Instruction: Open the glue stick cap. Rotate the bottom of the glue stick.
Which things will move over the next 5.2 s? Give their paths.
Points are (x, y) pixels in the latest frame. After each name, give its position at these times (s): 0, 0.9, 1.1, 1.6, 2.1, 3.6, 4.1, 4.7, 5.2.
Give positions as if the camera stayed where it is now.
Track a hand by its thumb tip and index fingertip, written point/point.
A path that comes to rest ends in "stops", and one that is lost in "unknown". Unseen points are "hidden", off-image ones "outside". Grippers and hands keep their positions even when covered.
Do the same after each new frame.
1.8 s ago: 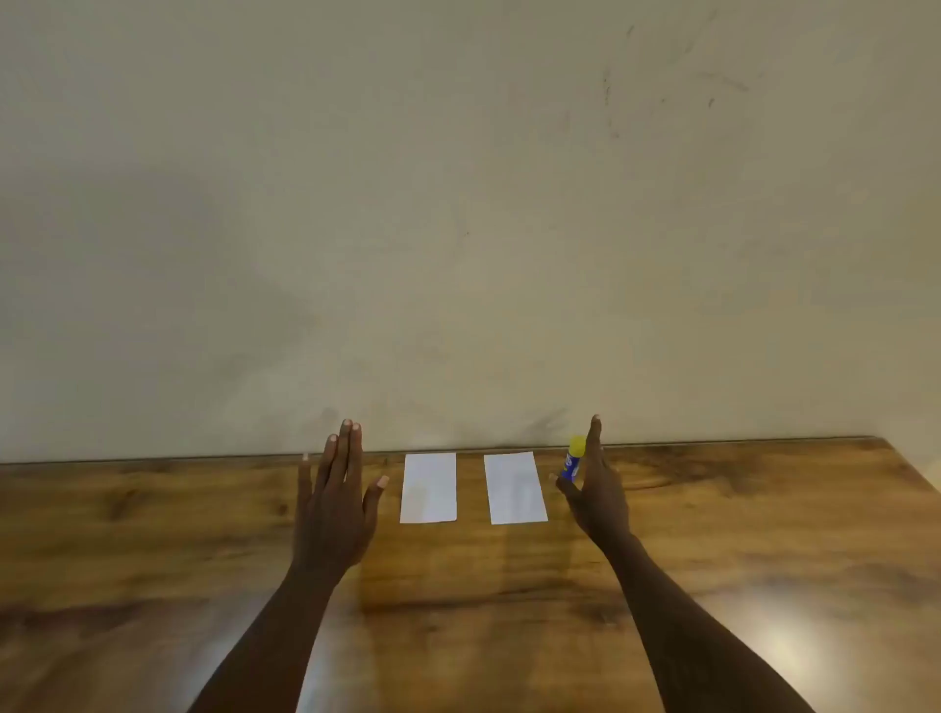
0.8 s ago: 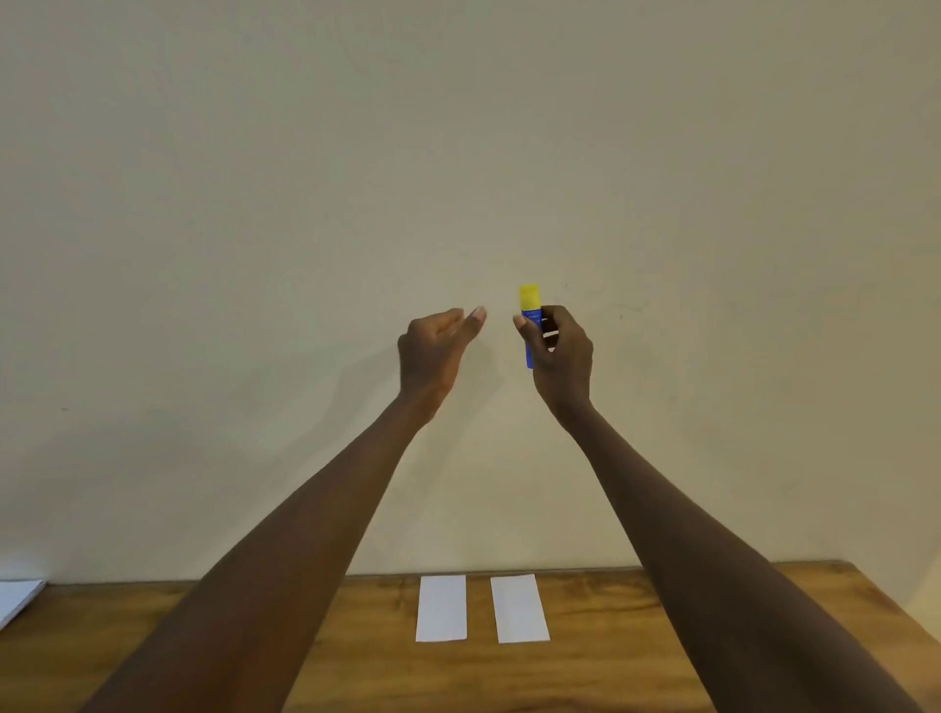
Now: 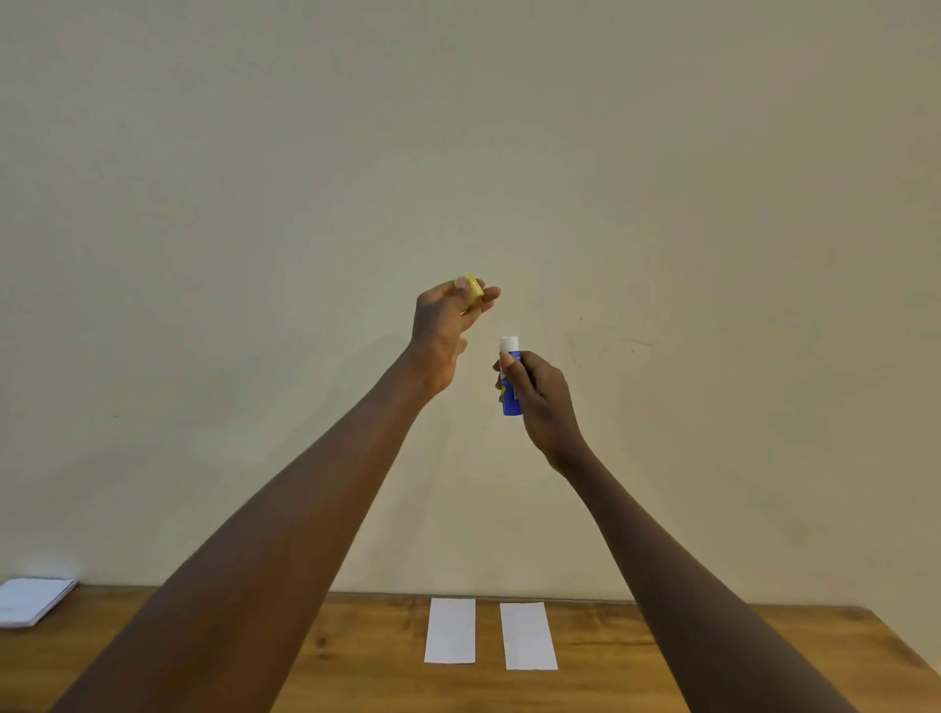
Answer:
blue glue stick: (512, 378) (476, 344) (477, 338) (498, 324) (495, 318) (508, 311) (489, 308) (490, 317) (489, 323)
yellow glue stick cap: (469, 288) (446, 338) (447, 333) (471, 312) (465, 309) (476, 293) (459, 290) (459, 302) (461, 309)
left hand: (469, 281)/(486, 289) (497, 326)/(473, 327) (499, 320)/(479, 328) (510, 306)/(511, 309) (502, 296)/(505, 302) (516, 283)/(514, 283) (500, 280)/(498, 281) (501, 291)/(498, 291) (498, 297)/(494, 296)
right hand: (505, 359)/(494, 378) (471, 370)/(501, 345) (485, 358)/(512, 340) (517, 339)/(530, 333) (502, 336)/(541, 317) (496, 340)/(528, 317) (509, 344)/(523, 306) (479, 350)/(525, 316) (497, 355)/(533, 329)

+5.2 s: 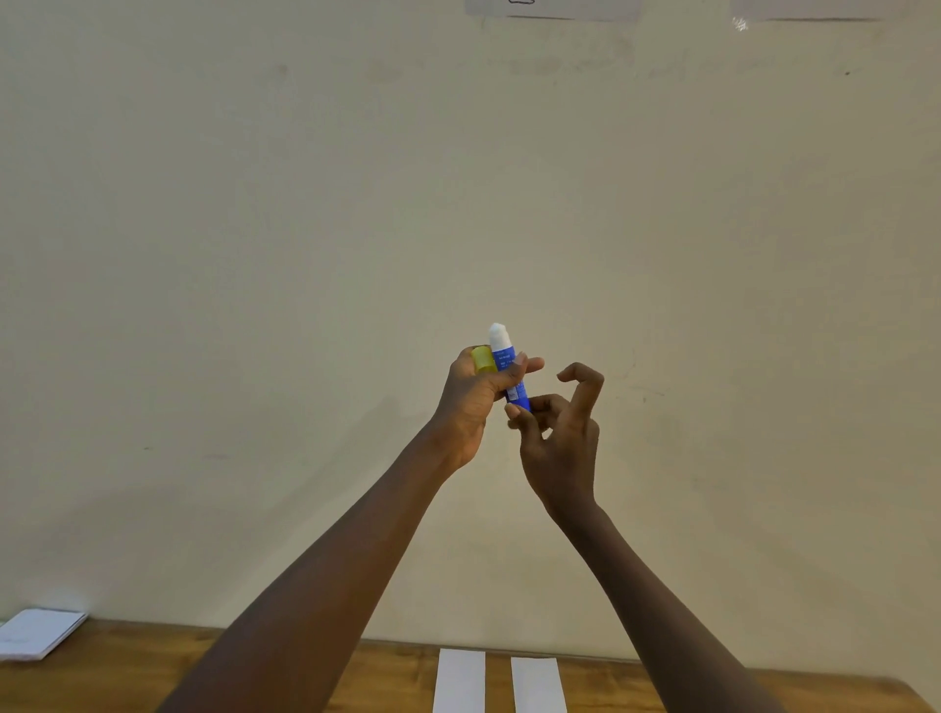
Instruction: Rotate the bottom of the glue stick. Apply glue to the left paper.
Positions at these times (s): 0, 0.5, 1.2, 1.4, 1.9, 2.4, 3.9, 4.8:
blue glue stick: (510, 373) (509, 378) (499, 396) (497, 398) (500, 398) (500, 407) (466, 678) outside
yellow glue stick cap: (484, 359) (482, 366) (474, 383) (472, 387) (475, 387) (475, 396) (411, 699) outside
small white paper: (460, 684) (460, 684) (460, 684) (460, 684) (460, 684) (460, 684) (460, 684) outside
left hand: (518, 349)/(515, 348) (517, 359)/(513, 356) (506, 376)/(505, 373) (504, 379)/(502, 377) (508, 382)/(504, 376) (507, 392)/(502, 387) (429, 698)/(409, 681) outside
right hand: (516, 403)/(551, 380) (513, 406)/(538, 380) (495, 426)/(535, 399) (500, 421)/(527, 402) (496, 424)/(536, 398) (492, 431)/(531, 405) (445, 701)/(459, 665) (458, 707)/(459, 708)

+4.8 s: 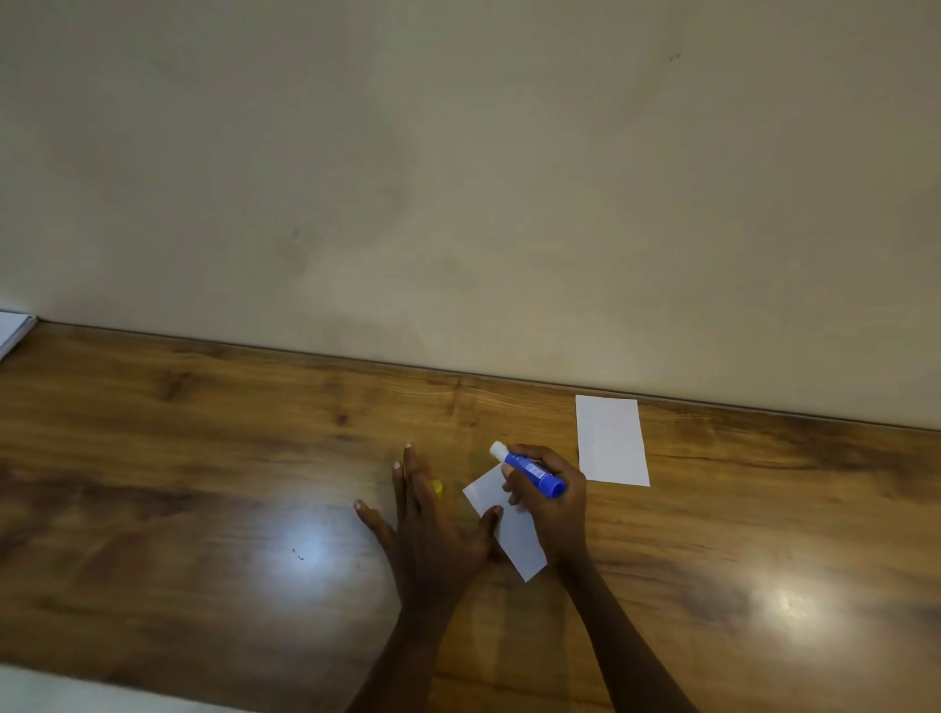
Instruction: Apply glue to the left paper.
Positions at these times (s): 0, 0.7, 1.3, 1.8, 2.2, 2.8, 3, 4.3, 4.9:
blue glue stick: (531, 470) (530, 473) (509, 479) (554, 455) (575, 517) (547, 458) (530, 445) (566, 457) (567, 499)
small white paper: (519, 517) (519, 510) (525, 512) (523, 512) (523, 510) (518, 499) stops
left hand: (499, 517)/(419, 457) (506, 499)/(414, 434) (502, 501)/(414, 434) (507, 495)/(413, 432) (506, 497)/(418, 433) (508, 493)/(420, 434) (504, 500)/(423, 434) stops
right hand: (507, 461)/(509, 455) (504, 475)/(515, 468) (489, 478)/(495, 477) (531, 455)/(541, 450) (545, 522)/(574, 493) (532, 481)/(526, 439) (516, 465)/(510, 426) (541, 450)/(550, 446) (539, 504)/(563, 474)

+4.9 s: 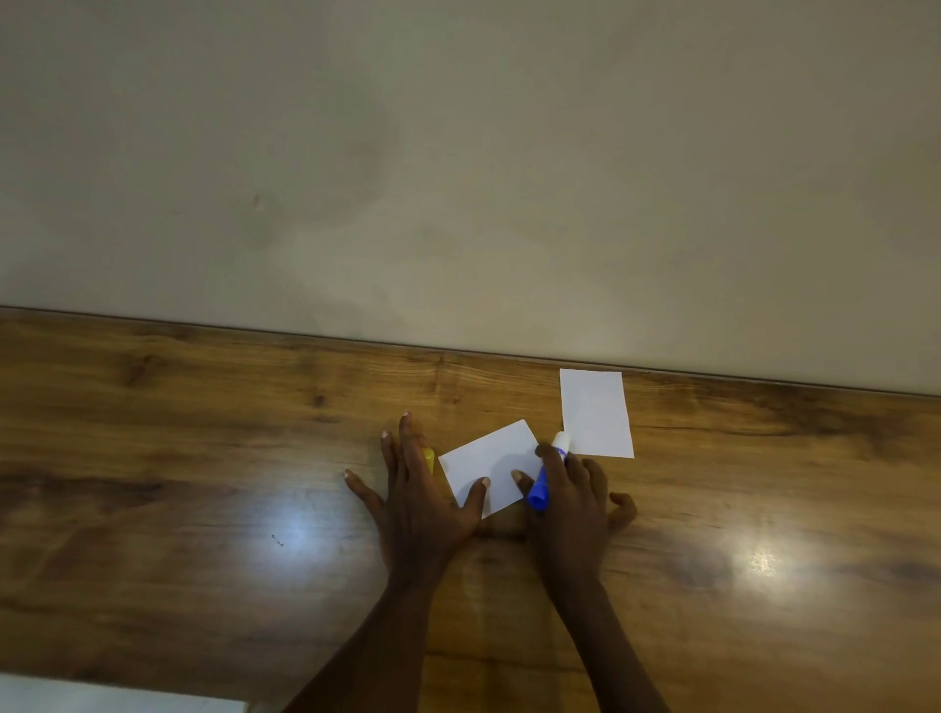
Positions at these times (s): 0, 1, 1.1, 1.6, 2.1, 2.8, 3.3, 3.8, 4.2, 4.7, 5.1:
blue glue stick: (548, 473) (590, 475) (589, 433) (518, 388) (507, 433) (518, 423) (571, 480) (581, 492) (569, 439) (527, 432) (482, 462)
right hand: (521, 479)/(545, 449) (514, 460)/(587, 437) (517, 446)/(574, 405) (492, 450)/(501, 382) (483, 434)/(485, 430) (496, 424)/(505, 420) (551, 493)/(570, 452) (512, 493)/(573, 464) (531, 469)/(540, 416) (496, 430)/(505, 413) (466, 457)/(470, 453)

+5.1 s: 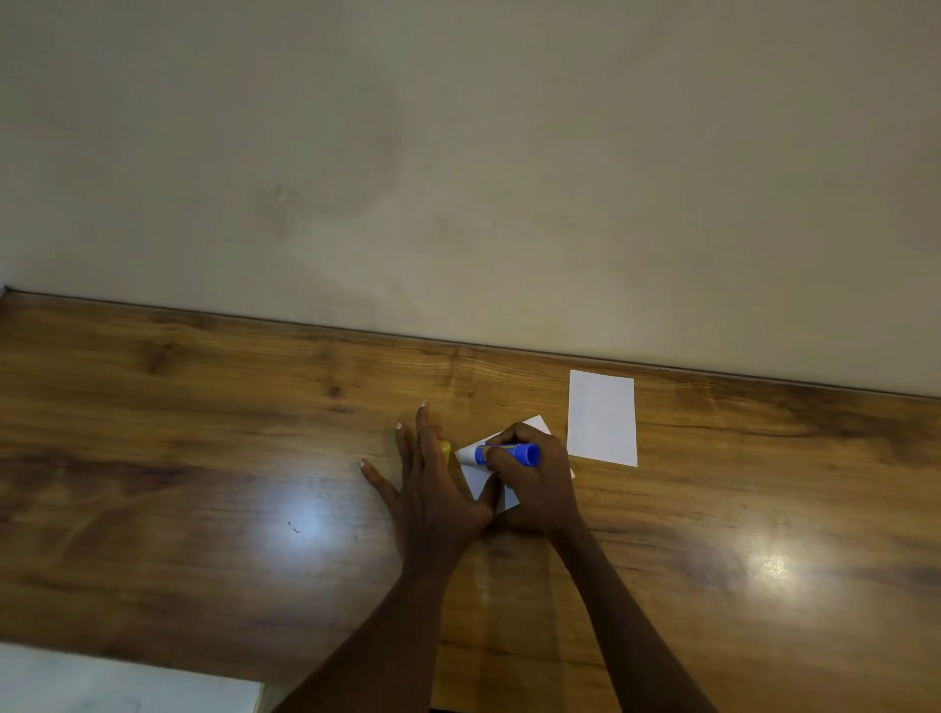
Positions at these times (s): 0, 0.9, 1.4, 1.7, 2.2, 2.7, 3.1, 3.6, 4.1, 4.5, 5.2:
blue glue stick: (501, 456) (573, 438) (582, 437) (600, 478) (557, 433) (524, 397) (544, 432) (498, 438) (542, 422) (568, 412) (516, 457)
small white paper: (515, 466) (517, 468) (516, 467) (508, 464) (495, 458) (514, 469) stops
left hand: (505, 470)/(418, 405) (500, 468)/(420, 400) (497, 467)/(419, 400) (493, 467)/(419, 401) (502, 465)/(416, 401) (494, 463)/(419, 401) (498, 465)/(419, 399) (501, 470)/(425, 403) (496, 464)/(419, 399) (495, 463)/(420, 399) (474, 448)/(421, 405)
right hand: (485, 450)/(490, 446) (551, 427)/(562, 432) (563, 427)/(574, 424) (558, 463)/(579, 442) (513, 457)/(546, 412) (515, 457)/(510, 385) (528, 412)/(526, 422) (479, 438)/(484, 432) (521, 419)/(529, 407) (545, 410)/(557, 392) (495, 490)/(497, 435)

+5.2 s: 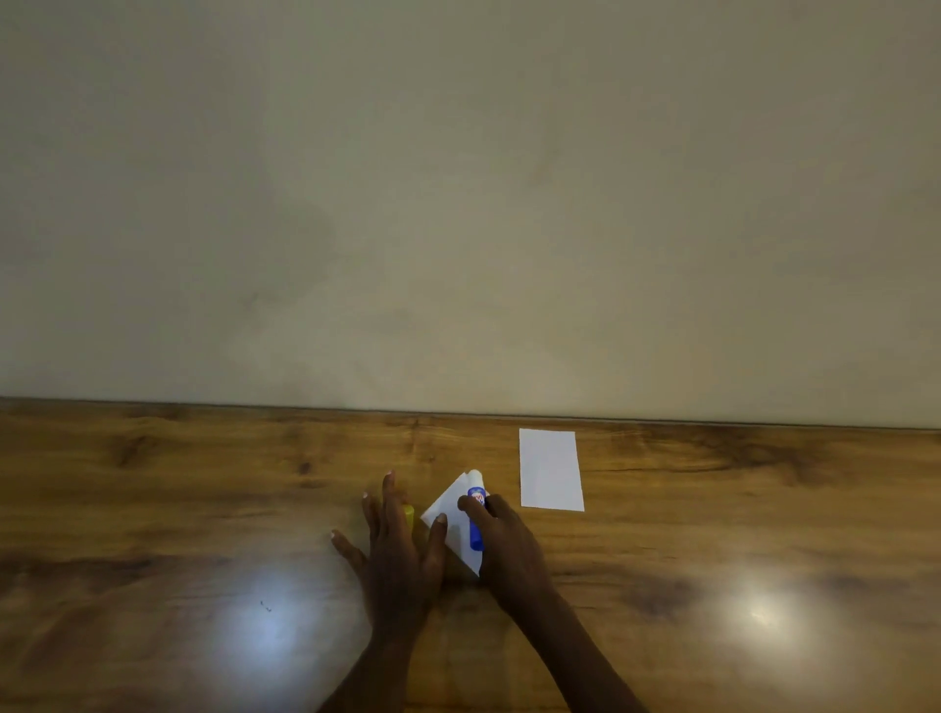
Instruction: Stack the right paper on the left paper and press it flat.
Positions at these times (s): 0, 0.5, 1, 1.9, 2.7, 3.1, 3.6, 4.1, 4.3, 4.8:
blue glue stick: (478, 512) (570, 465) (803, 473) (750, 535) (743, 533) stops
yellow glue stick cap: (407, 516) (399, 466) (652, 445) (670, 526) stops
small white paper: (551, 469) (551, 469) (551, 469) (551, 469) (550, 465) (538, 459) (510, 449) (486, 516) (482, 521) (478, 519)
left hand: (439, 507)/(389, 471) (423, 451)/(428, 439) (656, 434)/(641, 419) (685, 533)/(656, 472) (537, 486)/(515, 448) (547, 492)/(518, 451) (407, 500)/(383, 472) (422, 531)/(413, 486) (427, 531)/(415, 487) (434, 529)/(417, 489)
right hand: (462, 545)/(459, 493) (558, 459)/(560, 432) (765, 466)/(788, 440) (743, 561)/(756, 507) (553, 478)/(586, 465) (539, 483)/(568, 471) (517, 456)/(537, 432) (498, 514)/(509, 489) (494, 516)/(505, 490) (490, 517)/(504, 493)

